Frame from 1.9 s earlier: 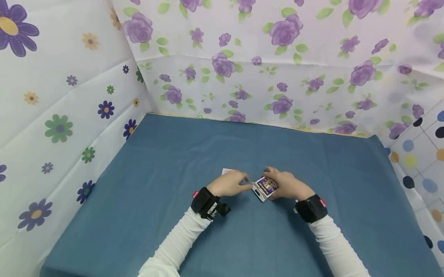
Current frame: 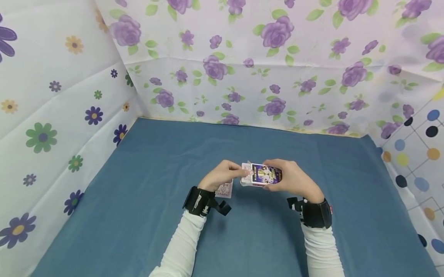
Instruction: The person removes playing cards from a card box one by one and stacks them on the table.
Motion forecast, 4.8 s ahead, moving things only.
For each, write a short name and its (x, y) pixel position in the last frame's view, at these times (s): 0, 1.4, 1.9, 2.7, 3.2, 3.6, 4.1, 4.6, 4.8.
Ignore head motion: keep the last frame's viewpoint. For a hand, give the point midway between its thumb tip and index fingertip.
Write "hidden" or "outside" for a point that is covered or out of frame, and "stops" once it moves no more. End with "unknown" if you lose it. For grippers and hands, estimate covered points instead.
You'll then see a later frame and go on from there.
red-patterned playing card: (247, 172) (219, 179) (221, 184) (226, 187) stops
red-patterned playing card: hidden hidden hidden hidden hidden hidden (243, 174) (234, 160) (231, 158)
left hand: (245, 174) (214, 165) (216, 172) (238, 166) (243, 181) (243, 183) (233, 180) (221, 161) (216, 156)

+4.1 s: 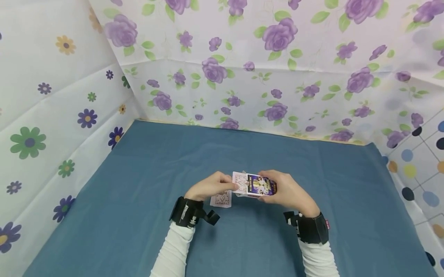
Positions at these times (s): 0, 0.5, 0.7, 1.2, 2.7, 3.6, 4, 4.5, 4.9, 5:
red-patterned playing card: (241, 183) (232, 168) (229, 166) (220, 192) (223, 199) stops
red-patterned playing card: hidden hidden hidden hidden hidden hidden (245, 183) (243, 177) stops
left hand: (230, 188) (219, 168) (213, 162) (216, 175) (243, 176) (242, 192) (241, 187) (233, 176) (229, 171) (228, 170)

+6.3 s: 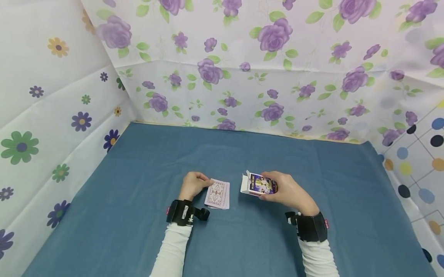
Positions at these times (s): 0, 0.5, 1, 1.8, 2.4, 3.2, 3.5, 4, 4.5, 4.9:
red-patterned playing card: hidden hidden hidden hidden hidden (242, 185) (241, 185) (236, 182) (231, 178) (219, 181)
left hand: (209, 181) (209, 183) (224, 175) (240, 186) (239, 191) (237, 188) (234, 186) (226, 181) (218, 174) (210, 168)

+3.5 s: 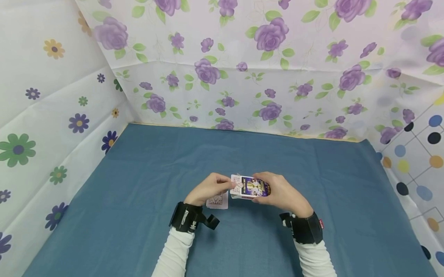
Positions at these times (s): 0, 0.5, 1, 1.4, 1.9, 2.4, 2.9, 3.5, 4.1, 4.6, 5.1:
red-patterned playing card: (237, 185) (231, 182) (225, 178) (214, 181) (212, 191) (213, 193) (214, 194) (215, 201) stops
left hand: (232, 186) (224, 181) (216, 174) (208, 168) (207, 176) (207, 180) (207, 180) (207, 179) (236, 185) (235, 190) (236, 191)

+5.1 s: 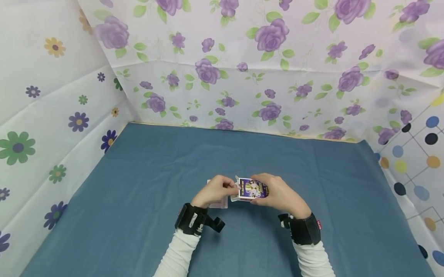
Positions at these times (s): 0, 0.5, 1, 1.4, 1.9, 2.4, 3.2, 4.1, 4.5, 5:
red-patterned playing card: hidden hidden (237, 184) (234, 183) (231, 182) (226, 181) (206, 190) (214, 193) (215, 191) (218, 199)
left hand: (236, 191) (235, 188) (231, 188) (225, 184) (219, 183) (215, 179) (207, 174) (208, 179) (207, 178) (228, 175)

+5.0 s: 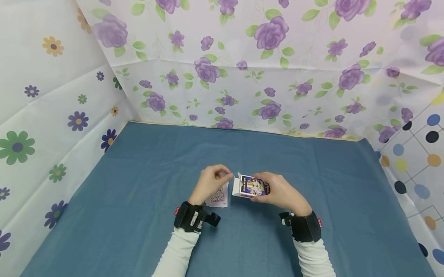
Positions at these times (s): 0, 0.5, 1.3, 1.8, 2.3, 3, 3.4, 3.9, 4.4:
red-patterned playing card: hidden hidden (237, 183) (235, 180) (230, 171) (213, 184) (215, 189) (216, 190) (218, 195)
left hand: (228, 174) (237, 184) (234, 189) (229, 184) (217, 168) (204, 170) (205, 176) stops

